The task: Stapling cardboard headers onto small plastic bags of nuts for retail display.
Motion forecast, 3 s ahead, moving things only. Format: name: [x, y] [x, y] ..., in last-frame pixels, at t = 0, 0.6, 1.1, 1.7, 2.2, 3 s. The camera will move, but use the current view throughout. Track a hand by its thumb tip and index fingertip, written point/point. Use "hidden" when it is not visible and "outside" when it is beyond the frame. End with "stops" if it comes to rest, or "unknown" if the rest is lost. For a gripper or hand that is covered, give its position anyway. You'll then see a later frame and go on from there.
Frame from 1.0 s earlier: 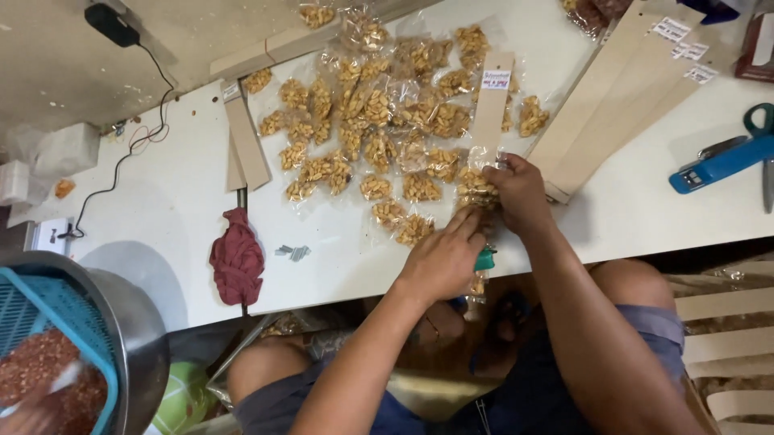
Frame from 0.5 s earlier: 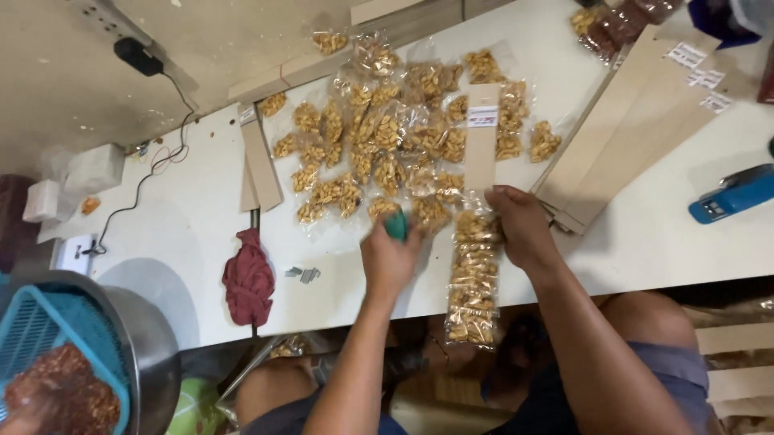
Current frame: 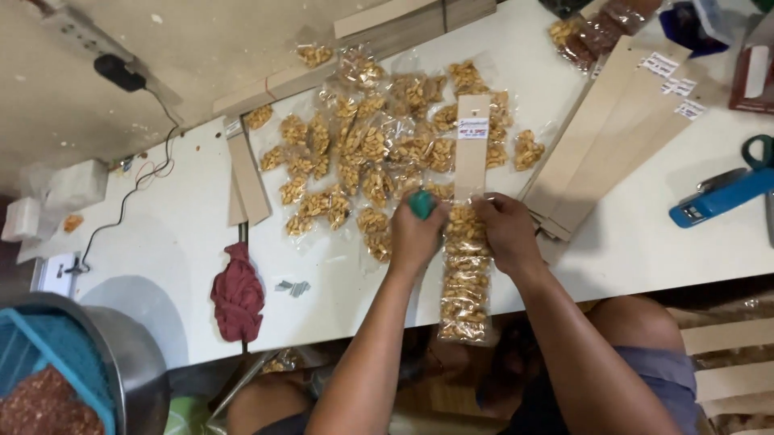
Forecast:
small green stapler: [421, 204] [442, 150] [393, 175] [411, 152] [429, 143] [486, 170]
labeled cardboard strip with attached nut bags: [468, 220] [474, 223] [469, 232] [476, 230] [464, 234] [460, 247]
small clear bag of nuts: [441, 191] [441, 191] [441, 191] [469, 206] [464, 223] [455, 232]
left hand: [448, 210]/[435, 204] [467, 129]/[476, 149] [421, 188]/[406, 176] [428, 150]/[407, 140] [452, 124]/[463, 142] [463, 207]/[483, 170]
right hand: [477, 203]/[474, 209] [485, 203]/[477, 208] [482, 200]/[476, 200] [477, 190]/[481, 192] [469, 198]/[469, 193] [451, 211]/[458, 190]

